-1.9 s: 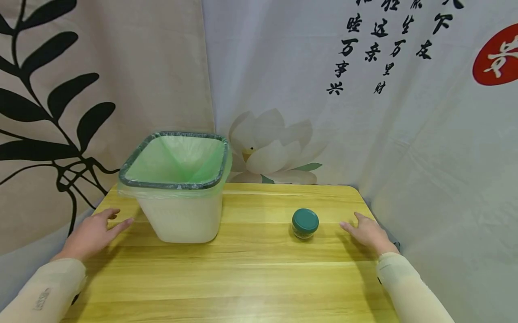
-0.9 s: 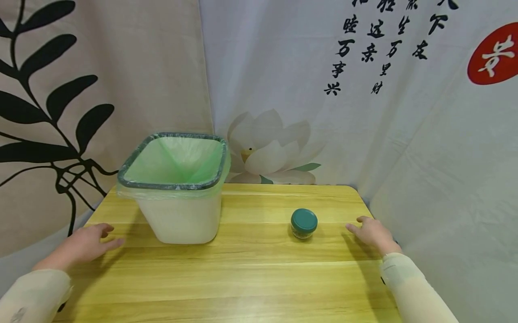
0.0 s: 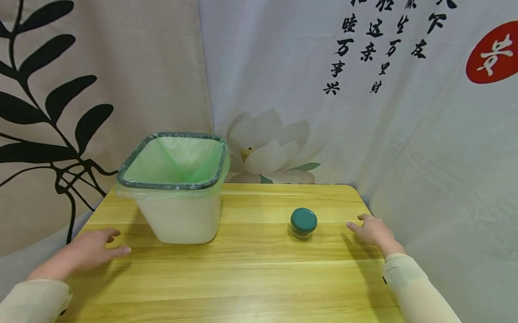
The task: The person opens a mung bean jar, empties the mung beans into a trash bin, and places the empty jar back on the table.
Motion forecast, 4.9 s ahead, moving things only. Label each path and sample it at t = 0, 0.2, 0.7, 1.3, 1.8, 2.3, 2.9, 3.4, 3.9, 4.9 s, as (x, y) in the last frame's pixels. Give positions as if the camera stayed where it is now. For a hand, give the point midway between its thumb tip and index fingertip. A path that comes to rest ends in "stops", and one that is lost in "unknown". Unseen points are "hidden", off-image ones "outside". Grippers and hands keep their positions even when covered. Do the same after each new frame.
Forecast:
left hand: (121, 242) (124, 242) (141, 241) (161, 245) (185, 248) (192, 249) (200, 252) (208, 256) (219, 257) (225, 259)
right hand: (348, 220) (347, 219) (343, 217) (335, 209) (324, 203) (315, 205) (305, 209) (298, 212) (295, 212) (293, 216)

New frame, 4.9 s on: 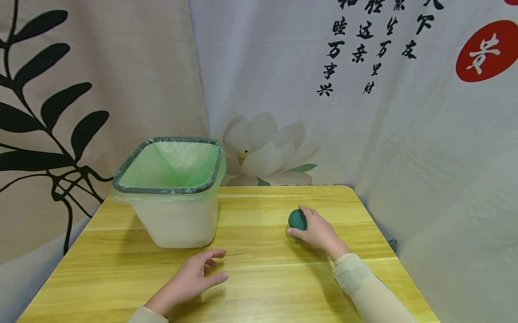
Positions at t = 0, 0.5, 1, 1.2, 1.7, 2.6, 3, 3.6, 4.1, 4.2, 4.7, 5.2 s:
clear jar of mung beans: (298, 231) (298, 231) (297, 231) (297, 231) (298, 231) (296, 231) (294, 231) (292, 230) (288, 228) (287, 228) stops
left hand: (222, 261) (224, 262) (226, 261) (226, 261) (228, 260) (230, 256) (232, 256) (235, 254) (238, 252) stops
right hand: (290, 217) (288, 217) (288, 218) (288, 218) (289, 219) (289, 219) (288, 218) (287, 217) (283, 216) stops

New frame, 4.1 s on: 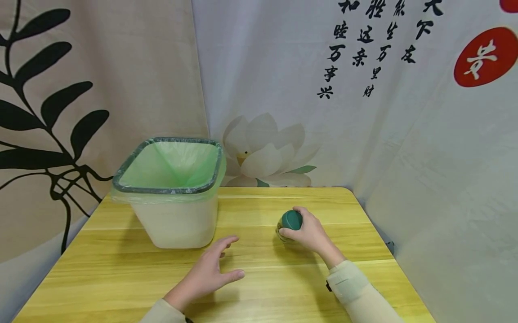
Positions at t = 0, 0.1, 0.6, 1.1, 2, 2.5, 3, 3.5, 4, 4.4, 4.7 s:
clear jar of mung beans: (287, 230) (287, 230) (285, 230) (283, 230) (277, 231) (275, 233) (271, 234) (267, 234) (263, 236) (259, 239) (257, 241)
teal jar lid: (292, 221) (292, 221) (291, 221) (289, 221) (285, 224) (283, 225) (280, 225) (277, 226) (274, 228) (270, 230) (268, 231)
right hand: (283, 218) (282, 217) (280, 217) (279, 217) (274, 220) (271, 221) (268, 222) (265, 222) (263, 223) (260, 226) (258, 227)

